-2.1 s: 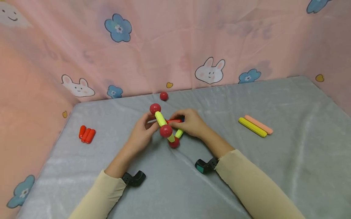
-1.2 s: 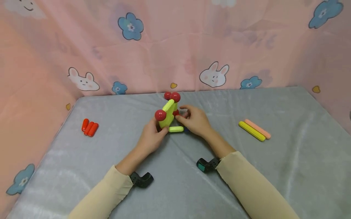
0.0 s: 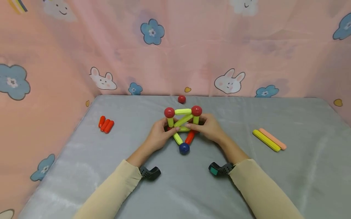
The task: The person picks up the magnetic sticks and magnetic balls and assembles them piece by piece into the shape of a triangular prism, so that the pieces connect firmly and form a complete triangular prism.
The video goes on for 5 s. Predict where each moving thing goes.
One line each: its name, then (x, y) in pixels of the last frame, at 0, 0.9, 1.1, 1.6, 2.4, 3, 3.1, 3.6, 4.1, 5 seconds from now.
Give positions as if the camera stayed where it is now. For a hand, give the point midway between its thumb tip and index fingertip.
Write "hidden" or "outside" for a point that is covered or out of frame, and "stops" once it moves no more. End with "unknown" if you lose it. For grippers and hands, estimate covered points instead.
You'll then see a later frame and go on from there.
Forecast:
magnetic stick and ball frame: (183, 127) (187, 127) (188, 124) (193, 119) (191, 122) stops
short red magnetic stick: (109, 127) (109, 127) (109, 127) hidden hidden (117, 121) (122, 117) (148, 117) (162, 125) (164, 143)
left hand: (183, 125) (183, 125) (177, 121) (139, 103) (122, 122) (124, 121) (130, 118) (158, 116) (170, 124) (174, 140)
right hand: (191, 124) (192, 123) (193, 119) (198, 115) (196, 116) stops

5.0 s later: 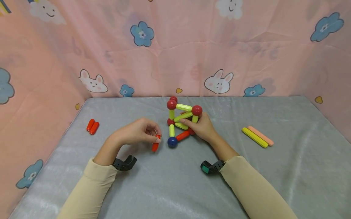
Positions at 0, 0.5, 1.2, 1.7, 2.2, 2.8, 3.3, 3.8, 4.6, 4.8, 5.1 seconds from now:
short red magnetic stick: (156, 143) (155, 144) (155, 146) (153, 148) (153, 146) (154, 141) (155, 138) (156, 137) (157, 137) (161, 134) (167, 129)
left hand: (166, 140) (165, 141) (164, 143) (163, 144) (163, 143) (163, 138) (164, 135) (164, 133) (166, 134) (169, 130) (175, 125)

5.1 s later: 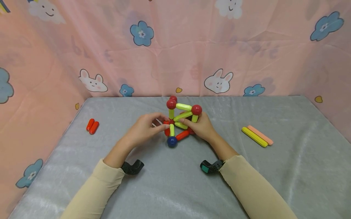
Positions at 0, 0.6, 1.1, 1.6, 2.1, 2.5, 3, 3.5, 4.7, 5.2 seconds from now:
short red magnetic stick: (167, 128) (171, 134) (170, 138) stops
red magnetic ball: (173, 98) (173, 98) (173, 98) (173, 98) (173, 98) (173, 98) (173, 98) (171, 101) (172, 131) (172, 132)
left hand: (175, 125) (179, 134) (169, 128) (114, 116) (104, 122) (134, 117) (171, 101) (179, 104) (182, 134) (181, 138)

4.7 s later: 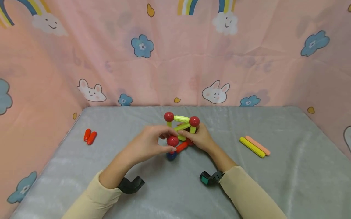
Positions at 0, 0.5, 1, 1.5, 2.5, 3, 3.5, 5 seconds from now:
magnetic stick and ball frame: (180, 131) (180, 132) (179, 134) (177, 139) (179, 139) (183, 141) (185, 141) (182, 138)
red magnetic ball: (173, 141) (172, 142) (184, 151) stops
long yellow magnetic stick: (252, 147) (252, 147) (252, 147) (252, 147) (252, 144) (247, 134) (219, 133) (179, 146)
left hand: (182, 144) (180, 147) (167, 146) (176, 142) (176, 144) (180, 146) stops
right hand: (184, 129) (184, 128) (182, 131) (182, 135) (260, 148) (252, 136) (223, 135) (184, 147)

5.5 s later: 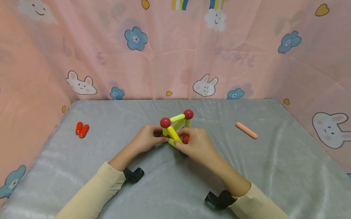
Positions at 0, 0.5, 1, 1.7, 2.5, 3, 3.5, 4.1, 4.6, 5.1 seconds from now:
long pink magnetic stick: (246, 130) (246, 130) (246, 130) (246, 130) (246, 130) (246, 130) (226, 126) (208, 121) (190, 127) (188, 127)
left hand: (174, 136) (174, 136) (174, 136) (179, 145) (182, 140) (181, 145) (165, 132) (172, 135) stops
right hand: (180, 140) (181, 141) (182, 140) (187, 140) (195, 142) (196, 139) unknown

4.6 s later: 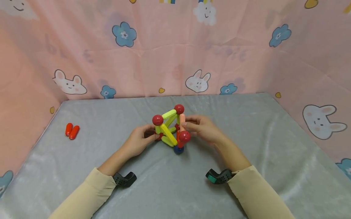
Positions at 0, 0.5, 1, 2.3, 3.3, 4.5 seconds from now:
short red magnetic stick: (181, 144) (181, 144) (181, 144) (181, 144) (140, 154) (151, 141)
red magnetic ball: (185, 136) (185, 136) (185, 136) (185, 136) (129, 156) (148, 133)
long pink magnetic stick: (183, 124) (181, 125) (180, 126) (165, 137) stops
left hand: (165, 132) (165, 132) (165, 132) (165, 134) (140, 160) (158, 142)
right hand: (187, 122) (184, 122) (183, 124) (190, 121) (177, 139) (176, 139)

